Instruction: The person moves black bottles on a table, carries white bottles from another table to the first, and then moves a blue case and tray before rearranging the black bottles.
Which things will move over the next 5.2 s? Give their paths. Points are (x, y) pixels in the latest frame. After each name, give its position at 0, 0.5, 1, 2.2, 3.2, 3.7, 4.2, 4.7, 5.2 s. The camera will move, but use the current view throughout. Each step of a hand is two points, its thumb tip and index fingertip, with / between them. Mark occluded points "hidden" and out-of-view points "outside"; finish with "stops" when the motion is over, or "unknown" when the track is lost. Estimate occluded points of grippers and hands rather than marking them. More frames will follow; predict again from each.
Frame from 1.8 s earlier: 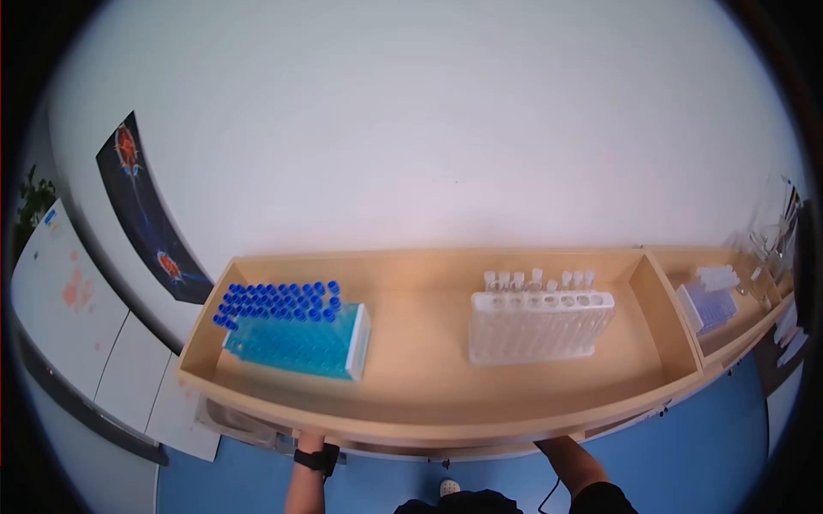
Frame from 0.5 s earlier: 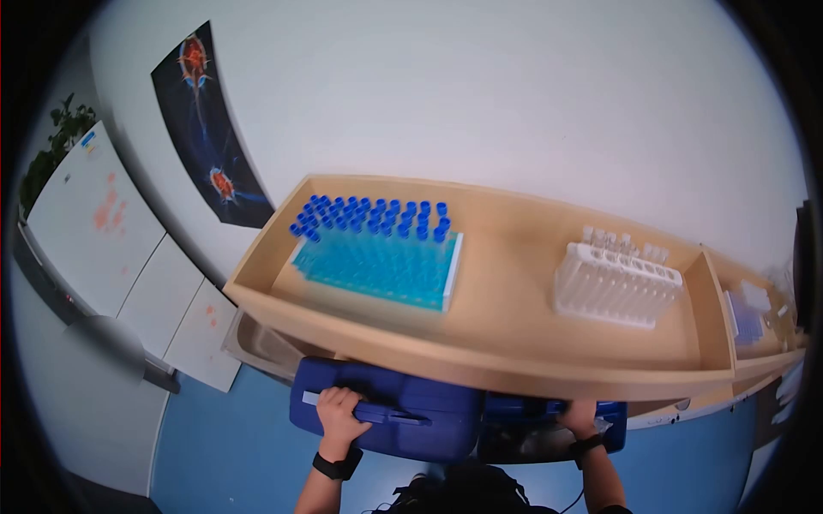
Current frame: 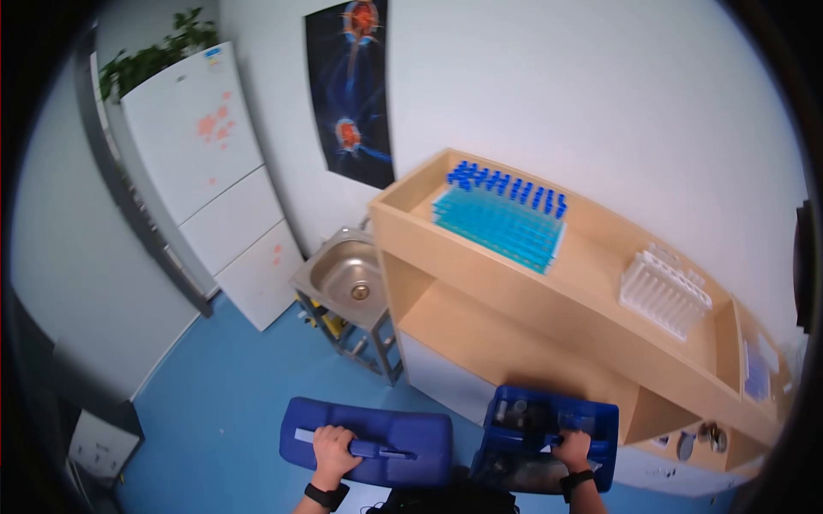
blue carrying case: (366, 445) outside outside hidden hidden hidden hidden hidden hidden
blue tray of lab supplies: (547, 441) (489, 437) (355, 489) hidden hidden hidden hidden hidden hidden
left hand: (358, 452)/(354, 444) outside outside unknown
right hand: (555, 446)/(560, 438) (498, 453)/(498, 441) (388, 498)/(376, 490) unknown

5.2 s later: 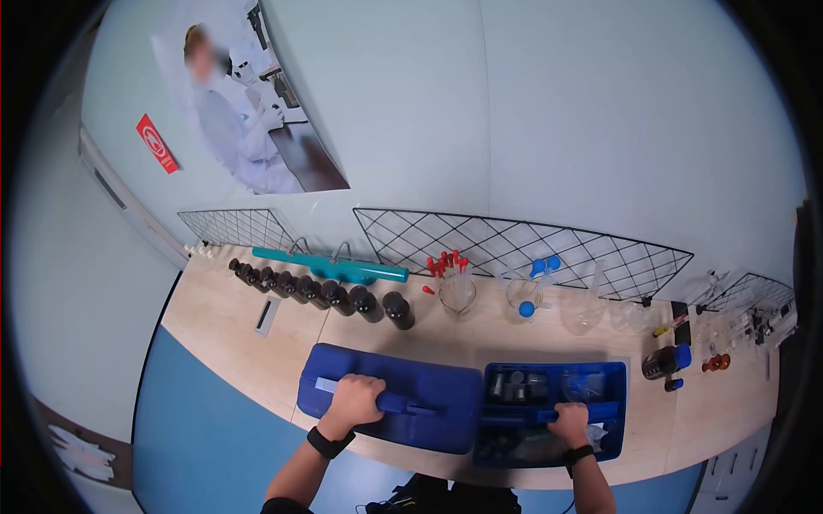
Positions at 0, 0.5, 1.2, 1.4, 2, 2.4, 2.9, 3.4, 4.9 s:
blue carrying case: (390, 398) (393, 399) (406, 393) stops
dark glass bottle: (242, 271) (242, 271) (242, 271) (242, 271) (242, 271) (242, 271) (242, 271) (242, 271) (211, 294)
dark glass bottle: (257, 279) (257, 279) (257, 279) (257, 279) (257, 279) (257, 279) (257, 279) (257, 279) (225, 304)
left hand: (379, 405)/(378, 394) (376, 411)/(381, 378) (229, 478)/(219, 465) (226, 501)/(220, 493) (215, 485)/(215, 481) (189, 435)/(191, 432) (182, 374)/(185, 371) (189, 327)/(193, 325) (216, 307)/(220, 295)
right hand: (552, 422)/(556, 415) (551, 419)/(557, 416) (455, 451)/(462, 436) (329, 457)/(322, 446) (237, 402)/(231, 393) (215, 363)/(214, 355) (223, 359)/(228, 353) (224, 364)/(231, 363) (222, 309)/(234, 301)

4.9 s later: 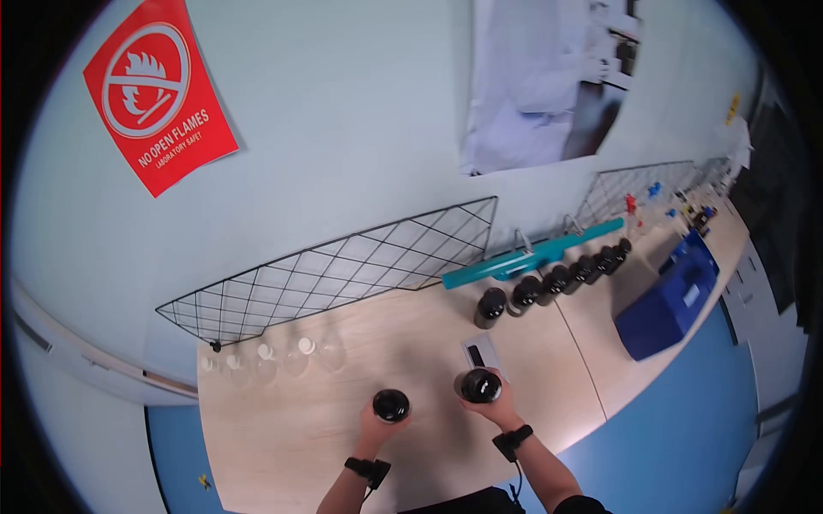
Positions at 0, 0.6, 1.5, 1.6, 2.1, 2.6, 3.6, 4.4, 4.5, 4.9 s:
dark glass bottle: (391, 406) outside (731, 436) (740, 416) (766, 360) (774, 305) (745, 229) (728, 221) stops
dark glass bottle: (477, 385) outside hidden hidden hidden (789, 335) (756, 231) (737, 207) stops
left hand: (411, 418)/(393, 398) outside/(531, 492) (710, 451)/(714, 429) (721, 431)/(725, 410) (751, 377)/(750, 361) (762, 322)/(759, 310) (736, 245)/(731, 237) (718, 237)/(712, 233) stops
right hand: (462, 400)/(482, 371) outside (705, 500)/(713, 499) (717, 483)/(724, 482) (755, 423)/(761, 424) (775, 349)/(777, 345) (745, 246)/(744, 239) (721, 231)/(718, 223) stops

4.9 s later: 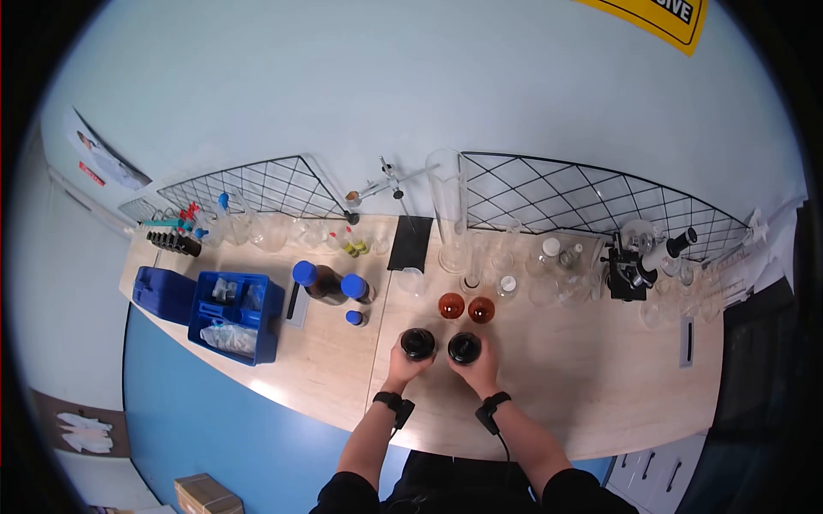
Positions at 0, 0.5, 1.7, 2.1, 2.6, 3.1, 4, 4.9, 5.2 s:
dark glass bottle: (158, 239) (158, 239) (158, 239) (158, 239) (158, 239) (158, 239) (158, 239) (151, 251) (136, 279)
dark glass bottle: (162, 240) (162, 240) (162, 240) (162, 240) (162, 240) (162, 240) (162, 240) (148, 264) (129, 303)
left hand: (433, 356)/(421, 336) (435, 363)/(394, 327) (260, 495)/(262, 491) (206, 469)/(208, 469) (204, 465)/(209, 469) (145, 381)/(146, 381) (154, 266)/(154, 257) (155, 259)/(158, 249) (139, 291)/(143, 278)
right hand: (451, 358)/(473, 338) (453, 369)/(477, 339) (259, 432)/(269, 411) (210, 403)/(220, 392) (168, 384)/(175, 378) (158, 326)/(163, 325) (161, 266)/(170, 258) (149, 269)/(154, 261) (130, 306)/(135, 302)

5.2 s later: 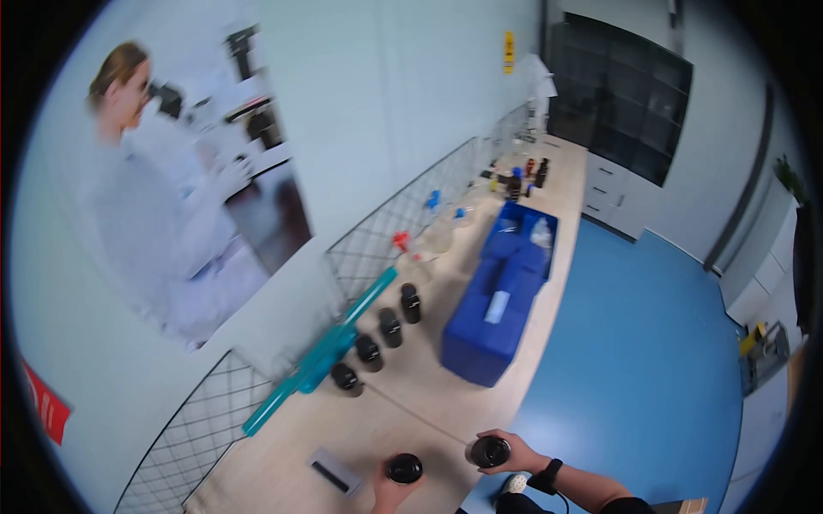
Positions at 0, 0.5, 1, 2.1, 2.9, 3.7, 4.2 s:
dark glass bottle: (403, 469) (614, 394) (636, 327) (640, 207) (557, 158) (545, 160) (544, 163)
dark glass bottle: (487, 451) (677, 408) (688, 337) (671, 215) (574, 155) (546, 157) (544, 162)
left hand: (426, 477)/(401, 458) (618, 412)/(606, 391) (641, 343)/(628, 327) (646, 215)/(635, 210) (561, 163)/(552, 161) (548, 165)/(539, 164) (551, 168)/(538, 170)
right hand: (483, 471)/(483, 437) (663, 422)/(672, 405) (679, 350)/(686, 333) (668, 221)/(668, 217) (575, 161)/(571, 158) (548, 163)/(542, 158) (548, 168)/(540, 162)

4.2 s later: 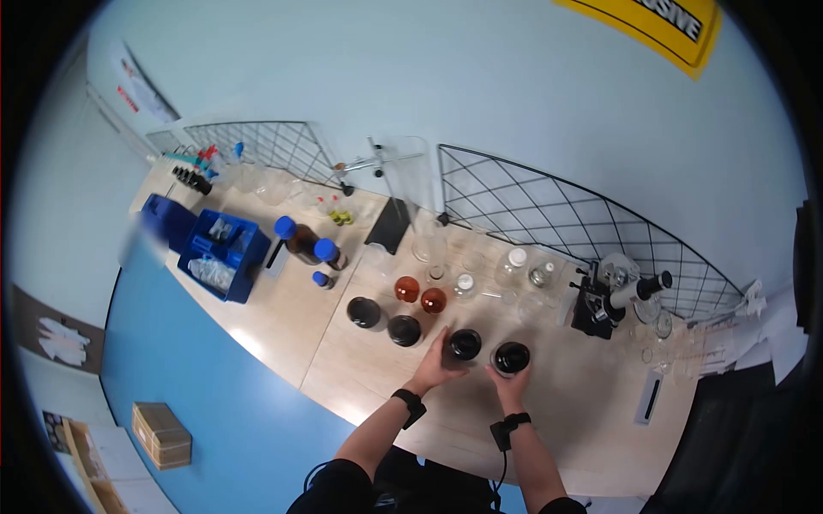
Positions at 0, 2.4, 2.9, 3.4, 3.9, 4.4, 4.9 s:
dark glass bottle: (186, 175) (186, 175) (186, 175) (186, 175) (186, 175) (187, 175) (159, 196)
dark glass bottle: (189, 176) (189, 176) (189, 176) (189, 176) (189, 176) (190, 176) (157, 194)
left hand: (466, 371)/(447, 328) (138, 342)/(139, 345) (145, 243)/(148, 242) (159, 227)/(163, 226) (174, 198)/(179, 188) (188, 183)/(193, 170) (161, 205)/(165, 196)
right hand: (489, 369)/(521, 349) (151, 278)/(155, 277) (165, 238)/(168, 239) (173, 227)/(178, 225) (185, 200)/(195, 201) (191, 180)/(200, 178) (160, 199)/(166, 194)

